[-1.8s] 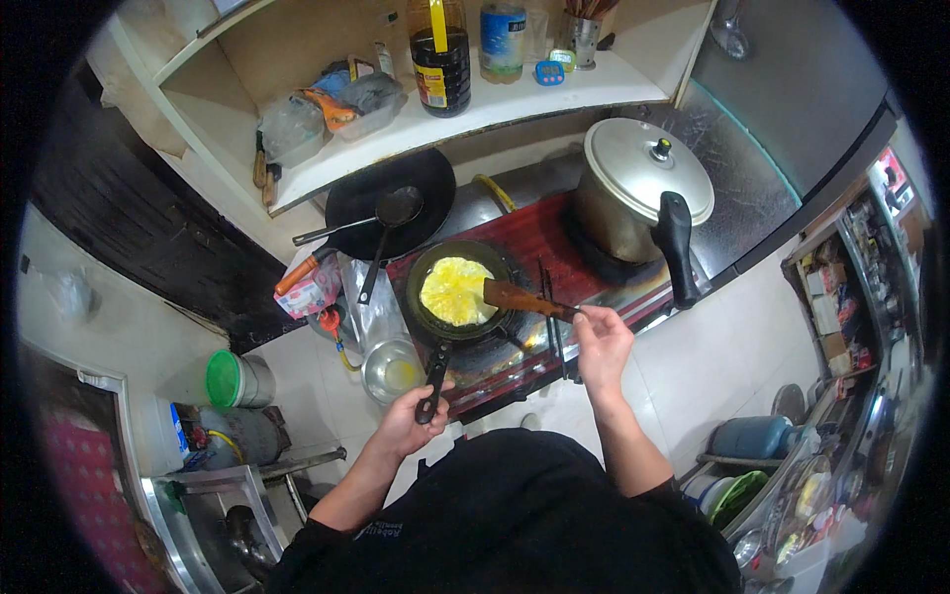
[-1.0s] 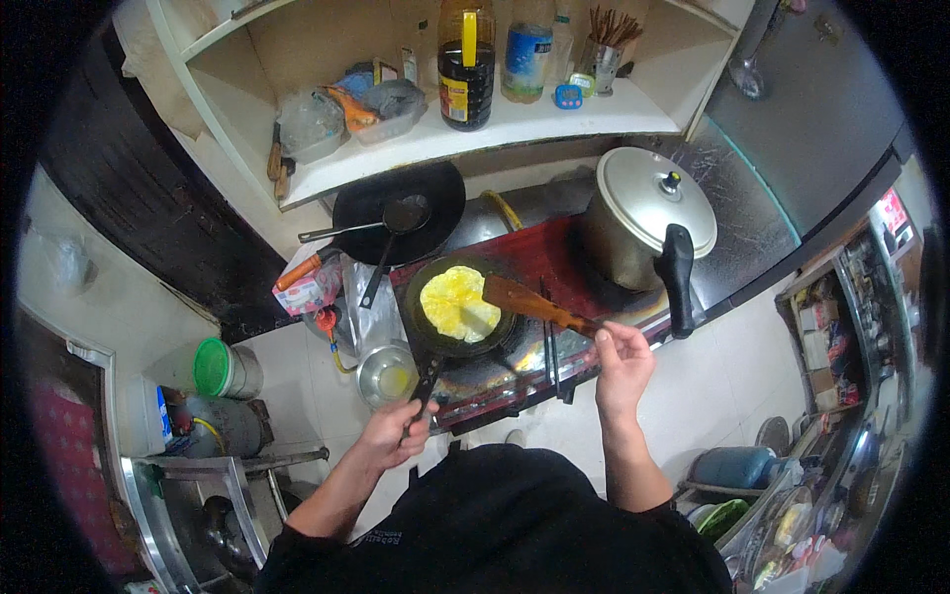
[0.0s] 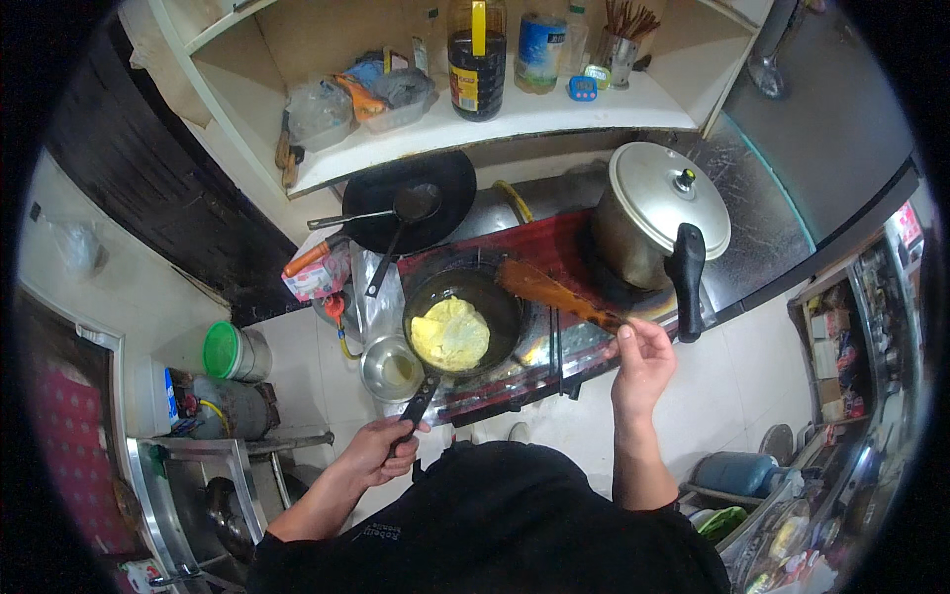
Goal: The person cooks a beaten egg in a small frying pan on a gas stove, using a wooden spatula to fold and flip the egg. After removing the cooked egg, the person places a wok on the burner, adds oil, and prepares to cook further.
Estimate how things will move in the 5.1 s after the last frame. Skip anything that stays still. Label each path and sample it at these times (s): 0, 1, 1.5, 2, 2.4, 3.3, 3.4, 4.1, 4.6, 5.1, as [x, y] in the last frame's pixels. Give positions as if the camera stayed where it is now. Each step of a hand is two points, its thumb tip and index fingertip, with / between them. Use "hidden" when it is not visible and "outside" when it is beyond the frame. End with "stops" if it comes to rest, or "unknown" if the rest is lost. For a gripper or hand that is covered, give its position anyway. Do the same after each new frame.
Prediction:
yellow omelette: [450, 334] [458, 302] stops
wooden spatula: [558, 296] [536, 313] [512, 302] [353, 333] [376, 397] [394, 396] stops
long black chopsticks: [555, 339] [555, 339] [555, 339] [555, 339] [556, 329] [528, 308] [527, 307] [529, 314] [526, 308] [514, 311]
left hand: [409, 423]/[425, 428] [420, 394]/[442, 399] [416, 383]/[431, 377] [394, 370]/[401, 378] [381, 427]/[381, 438] [366, 449]/[371, 450] [370, 460]/[374, 461] [378, 472]/[381, 473] stops
right hand: [624, 328]/[629, 322] [587, 328]/[590, 324] [573, 337]/[572, 332] [418, 381]/[419, 372] [580, 372]/[559, 352] [561, 290]/[554, 301] [560, 292]/[554, 301] [549, 305]/[549, 307] [552, 295]/[548, 302] [539, 297]/[531, 305]

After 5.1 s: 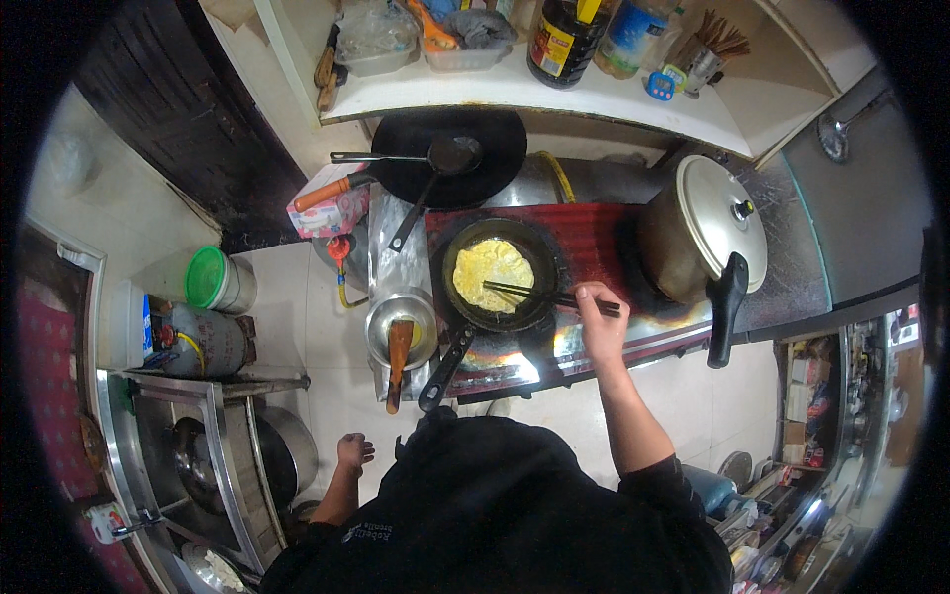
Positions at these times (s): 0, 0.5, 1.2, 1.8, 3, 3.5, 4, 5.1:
small black frying pan: [500, 273] [500, 273] [500, 273] [500, 273] [650, 441] [747, 531] [762, 555] [757, 510]
yellow omelette: [493, 275] [493, 275] [493, 275] [493, 275] [671, 448] [762, 538] [759, 566] [768, 571]
long black chopsticks: [552, 297] [556, 298] [668, 397] hidden [692, 546] [717, 578] [726, 592] [763, 581]
left hand: [361, 434]/[363, 435] [359, 432]/[361, 433] [298, 331]/[302, 321] [380, 281]/[388, 281] [577, 462]/[569, 464] [731, 528]/[727, 528] [760, 534]/[758, 529] [730, 510]/[722, 515]
right hand: [583, 289]/[572, 295] [594, 290]/[580, 298] [698, 412]/[685, 411] [626, 560]/[621, 561] [687, 565]/[682, 553] outside/[700, 593] outside outside/[766, 591]

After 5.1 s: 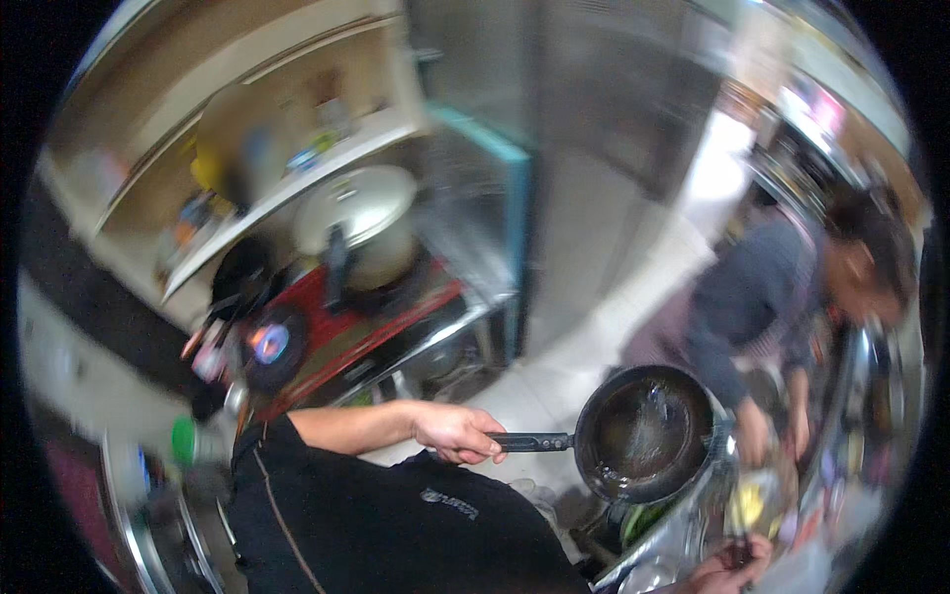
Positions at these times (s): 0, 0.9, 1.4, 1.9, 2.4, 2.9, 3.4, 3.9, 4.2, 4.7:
small black frying pan: [647, 435] [214, 337] [178, 127] [177, 106] hidden hidden hidden hidden hidden [161, 129]
wooden spatula: [237, 417] [237, 417] [237, 417] [237, 417] [237, 417] [242, 419] [194, 417] [179, 396] [166, 379] [119, 305]
long black chopsticks: [739, 529] [239, 350] [203, 116] [195, 118] [283, 351] [236, 395] [226, 431] [280, 420] stops
left hand: [498, 454]/[497, 464] [182, 429]/[193, 430] [132, 198]/[145, 196] [145, 122]/[151, 126] [121, 199]/[134, 211] [253, 442]/[259, 448] [201, 448]/[205, 454] [184, 431]/[187, 438] [170, 415]/[175, 422] [114, 337]/[121, 346]
right hand: [756, 567]/[773, 534] [257, 360]/[261, 341] [215, 101]/[232, 80] [227, 132]/[233, 119] [299, 350]/[300, 347] [251, 412]/[242, 403] [239, 462]/[231, 456] [290, 451]/[292, 445] stops

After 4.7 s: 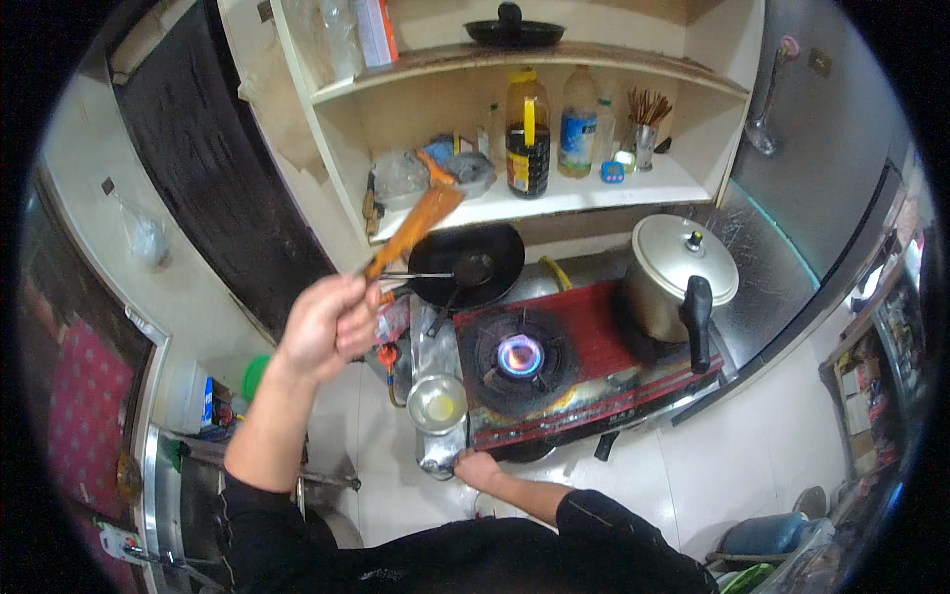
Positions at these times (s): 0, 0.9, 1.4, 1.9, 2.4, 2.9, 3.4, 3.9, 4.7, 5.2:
black wok with orange handle: [466, 264] [466, 264] [466, 264] [436, 274] [418, 314] [508, 338] [524, 327] stops
metal wok spatula: [451, 297] [451, 297] [451, 297] [438, 307] [432, 349] [617, 358] [613, 361] [609, 378] stops
steel ladle: [426, 275] [426, 275] [426, 275] [402, 291] [356, 350] [458, 368] [497, 364] [499, 366] [496, 359] [589, 340]
left hand: [357, 276]/[372, 300] [424, 29]/[451, 56] [382, 317]/[379, 297] [362, 338]/[359, 331] [311, 409]/[308, 399] [393, 438]/[386, 426] [463, 456]/[458, 450] [445, 386]/[451, 405] [486, 423]/[489, 438] [499, 440]/[489, 445]
right hand: [464, 470]/[466, 464] [574, 485]/[576, 481] [503, 466]/[504, 462] [448, 333]/[437, 346] [456, 428]/[463, 441] [612, 422]/[616, 425] [615, 421]/[628, 403] [557, 441]/[540, 450] [554, 439]/[547, 446] [578, 414]/[579, 414]

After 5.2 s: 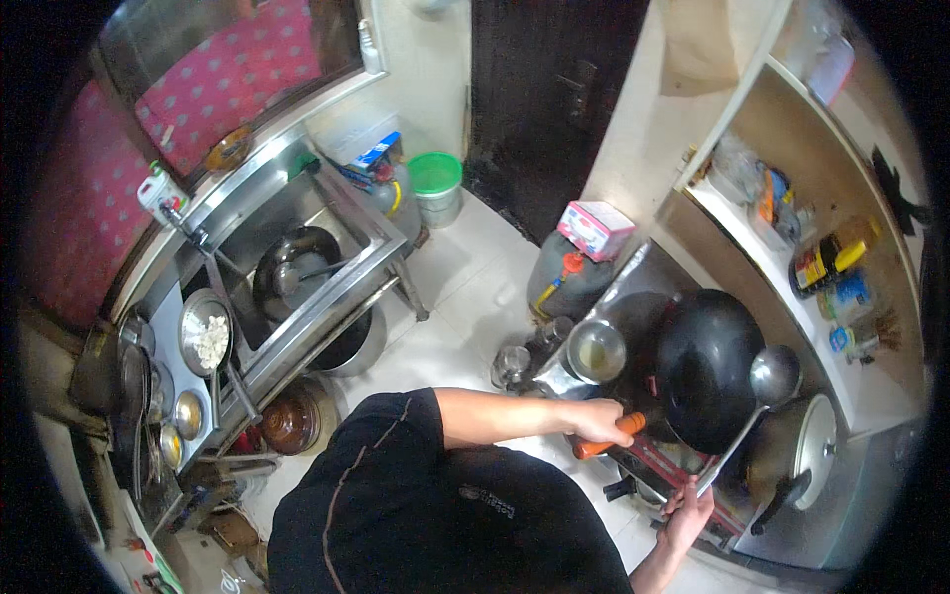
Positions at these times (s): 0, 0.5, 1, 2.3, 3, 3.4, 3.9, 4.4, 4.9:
black wok with orange handle: [710, 370] [699, 372] [431, 220] [708, 379] [710, 372] [720, 390] stops
steel ladle: [741, 434] [752, 424] [696, 319] [710, 441] [691, 423] [688, 431] hidden hidden hidden
left hand: [634, 438]/[617, 430] [606, 456]/[597, 448] [386, 395]/[385, 394] [596, 435]/[594, 427] [607, 402]/[602, 422] [586, 374]/[583, 411] [530, 382]/[517, 395] [587, 516]/[579, 511] [573, 557]/[569, 547]
right hand: [694, 476]/[693, 476] [690, 485]/[697, 481] [621, 425]/[626, 411] [675, 498]/[692, 490] [662, 483]/[690, 485] [592, 565]/[590, 551] outside/[555, 587] [469, 592]/[470, 584] [416, 586]/[419, 579]

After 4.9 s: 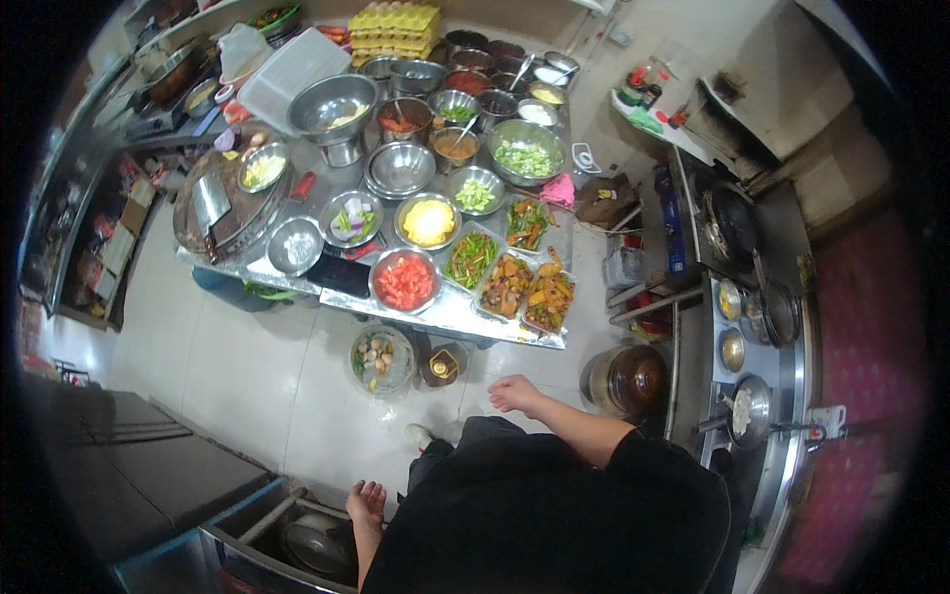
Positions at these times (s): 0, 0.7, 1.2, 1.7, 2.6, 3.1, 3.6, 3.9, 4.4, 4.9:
brown wooden chopsticks: hidden hidden [541, 210] [549, 217] [581, 269] [578, 286] [584, 294] [578, 279] stops
left hand: [355, 483]/[362, 480] [385, 483]/[384, 482] [432, 481]/[429, 483] [422, 470]/[424, 474] [451, 481]/[444, 478] [465, 495]/[457, 494] stops
right hand: [489, 389]/[489, 394] [598, 311]/[596, 312] [559, 217]/[555, 215] [572, 227]/[572, 225] [587, 269]/[584, 269] [586, 286]/[580, 287] [595, 295]/[589, 295] [590, 283]/[585, 284] stops

